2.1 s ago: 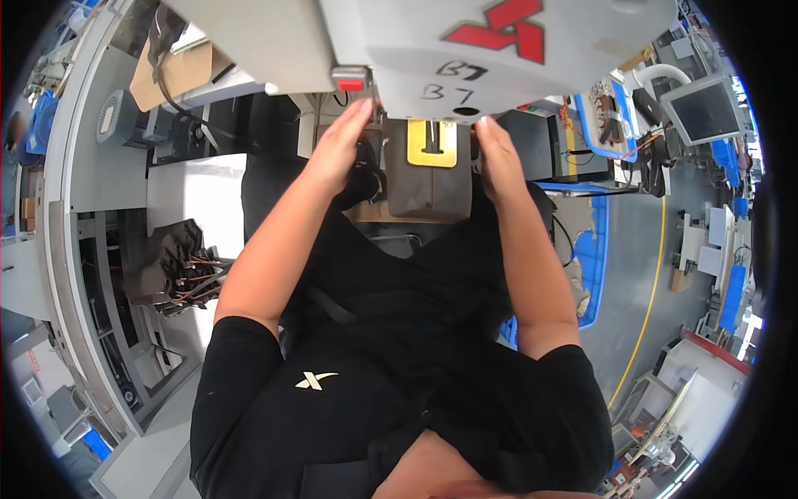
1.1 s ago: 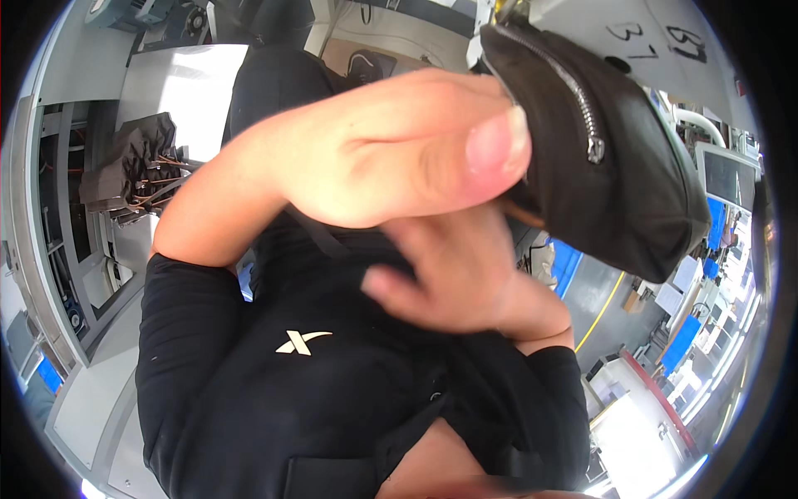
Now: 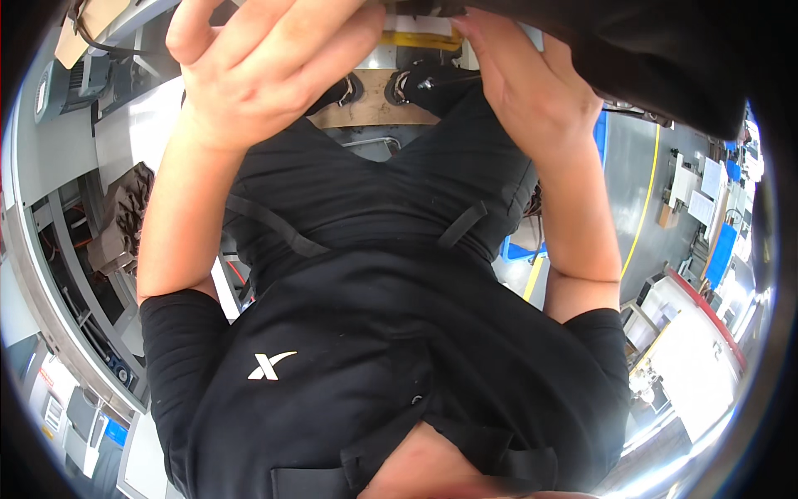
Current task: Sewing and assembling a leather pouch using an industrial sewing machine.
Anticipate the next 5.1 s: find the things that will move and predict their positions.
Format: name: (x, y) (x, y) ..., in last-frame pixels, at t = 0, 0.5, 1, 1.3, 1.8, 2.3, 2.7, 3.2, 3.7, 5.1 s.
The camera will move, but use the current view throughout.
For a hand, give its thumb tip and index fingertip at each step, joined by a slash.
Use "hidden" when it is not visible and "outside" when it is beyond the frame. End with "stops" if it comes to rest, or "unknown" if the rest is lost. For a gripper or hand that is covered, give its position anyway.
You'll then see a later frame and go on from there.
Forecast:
dark brown leather zip pouch: (611, 37) (545, 41) outside outside outside outside outside outside outside outside
left hand: (321, 32)/(347, 27) (297, 36)/(329, 9) (294, 13)/outside outside outside outside (300, 8)/(331, 12) outside (310, 5)/outside (338, 6)/(322, 6)
right hand: (478, 49)/(454, 7) (480, 51)/(466, 11) (459, 56)/(449, 15) (466, 37)/outside (448, 53)/(433, 10) (451, 51)/(439, 17) (465, 35)/outside (467, 57)/(457, 14) (460, 34)/outside (465, 72)/(445, 32)

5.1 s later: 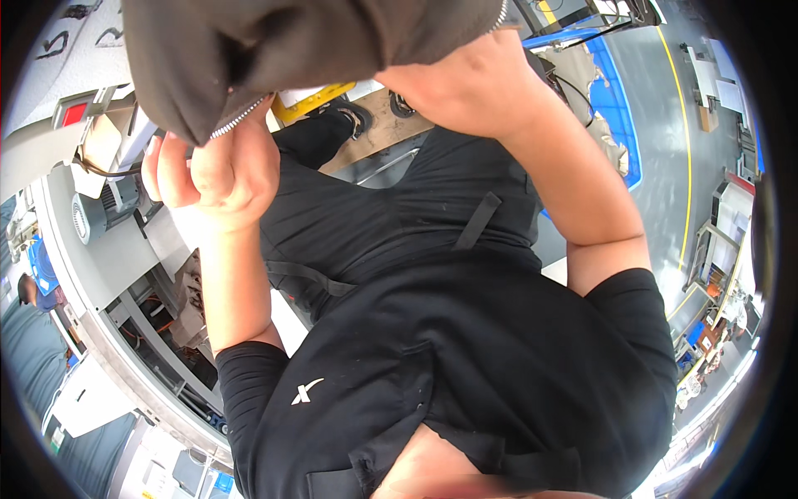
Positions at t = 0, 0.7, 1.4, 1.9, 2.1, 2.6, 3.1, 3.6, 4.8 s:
dark brown leather zip pouch: (287, 44) (334, 123) (334, 114) (342, 106) (337, 110) (349, 107) (339, 122) (328, 120) hidden
left hand: (261, 92)/(250, 99) (207, 218)/(238, 113) (293, 110)/(244, 68) (330, 161)/(314, 145) (324, 161)/(307, 154) (366, 151)/(352, 132) (307, 142)/(296, 175) (295, 181)/(281, 198) (247, 96)/(236, 79)
right hand: (395, 87)/(355, 62) (485, 40)/outside (387, 165)/(364, 142) (393, 137)/(395, 113) (399, 131)/(407, 113) (326, 7)/(348, 19) (370, 112)/(403, 114) (351, 99)/(387, 104) (343, 42)/(377, 46)

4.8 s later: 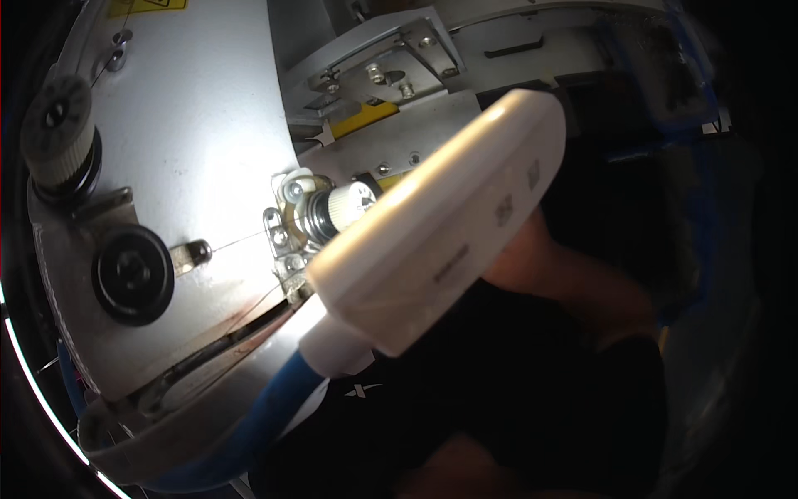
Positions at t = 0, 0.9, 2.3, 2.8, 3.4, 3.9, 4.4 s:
dark brown leather zip pouch: hidden (439, 255) (425, 270) (417, 267) (418, 265) (419, 263) (426, 245)
left hand: (364, 236)/(356, 214) (374, 206)/(377, 197) (396, 214)/(394, 206) (391, 214)/(392, 206) (396, 214)/(402, 189) (399, 208)/(397, 171) (394, 192)/(393, 155)
right hand: (443, 225)/(470, 232) (425, 169)/(405, 148) (431, 271)/(425, 242) (421, 273)/(420, 250) (416, 281)/(419, 252) (414, 285)/(421, 257) (437, 276)/(434, 254)

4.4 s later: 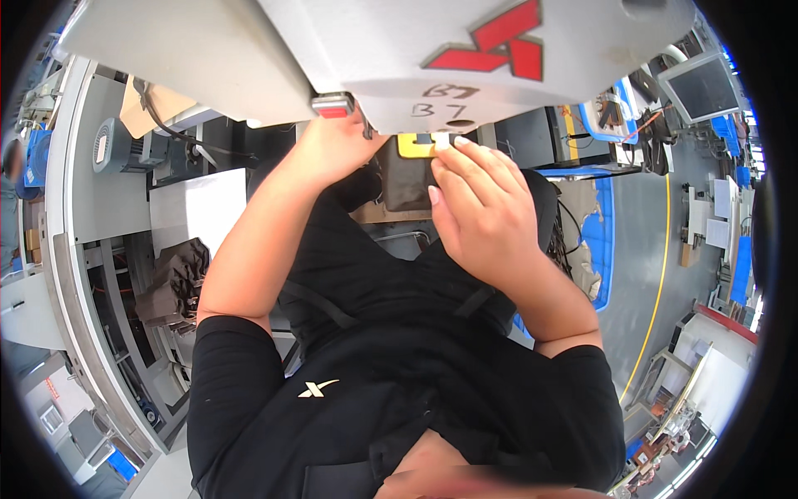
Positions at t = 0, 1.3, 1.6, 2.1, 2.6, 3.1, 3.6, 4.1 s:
dark brown leather zip pouch: (407, 181) (401, 192) (396, 193) (397, 197) (404, 182) (410, 170) (427, 168) (427, 193)
left hand: (388, 124)/(391, 96) (397, 139)/(407, 122) (393, 134)/(404, 121) (390, 139)/(399, 131) (387, 130)/(393, 116) (373, 106)/(371, 106) (388, 142)/(386, 119) (418, 236)/(420, 214)
right hand: (438, 193)/(443, 167) (415, 209)/(427, 165) (413, 205)/(425, 165) (412, 209)/(422, 169) (425, 199)/(437, 154) (419, 191)/(444, 144) (456, 179)/(474, 190) (460, 202)/(477, 223)

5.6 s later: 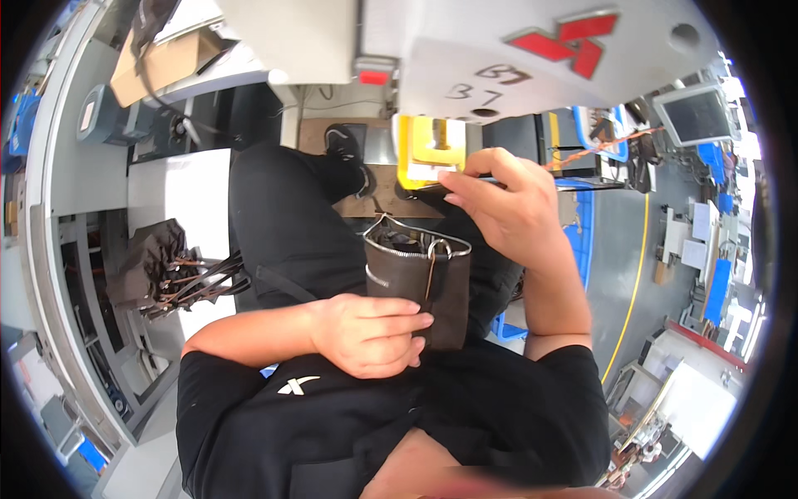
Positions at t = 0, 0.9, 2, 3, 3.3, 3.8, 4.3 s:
dark brown leather zip pouch: (415, 287) (415, 272) (294, 268) (320, 265) (344, 247) (348, 250) (342, 255)
leather strap loop with metal ring: (434, 271) (431, 248) hidden hidden hidden hidden hidden
left hand: (417, 349)/(410, 340) (395, 343)/(403, 307) (238, 275)/(264, 230) (268, 255)/(282, 202) (301, 264)/(312, 205) (297, 251)/(310, 200) (300, 264)/(309, 203)
right hand: (458, 198)/(448, 177) (450, 262)/(442, 251) (368, 310)/(366, 307) (375, 341)/(394, 287) (343, 306)/(370, 292) (350, 308)/(355, 304) (403, 244)/(418, 226)

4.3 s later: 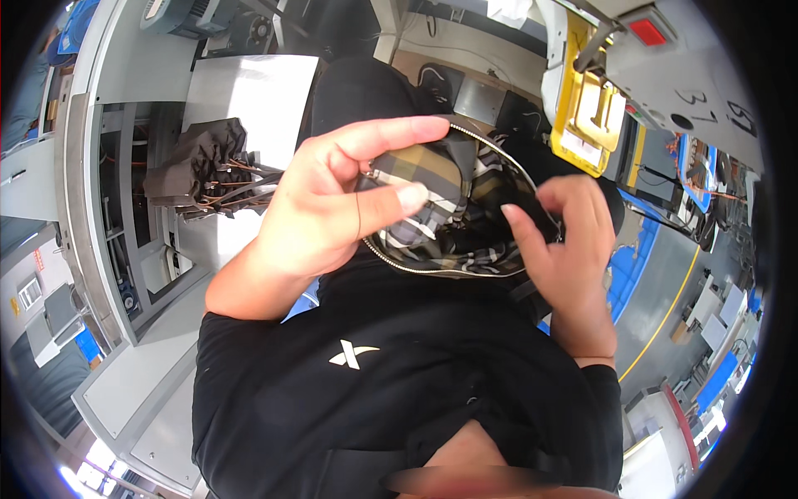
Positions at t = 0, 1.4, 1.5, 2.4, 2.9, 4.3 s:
dark brown leather zip pouch: (455, 200) (358, 162) (354, 156) (175, 183) stops
left hand: (414, 197)/(436, 128) (292, 156)/(305, 151) (303, 159)/(305, 140) (178, 186)/(159, 199) (201, 188)/(178, 183) (529, 216)/(540, 202)
right hand: (515, 209)/(540, 196) (392, 216)/(381, 174) (404, 202)/(386, 170) (432, 173)/(432, 149) (529, 163)/(534, 161) (526, 272)/(525, 269)

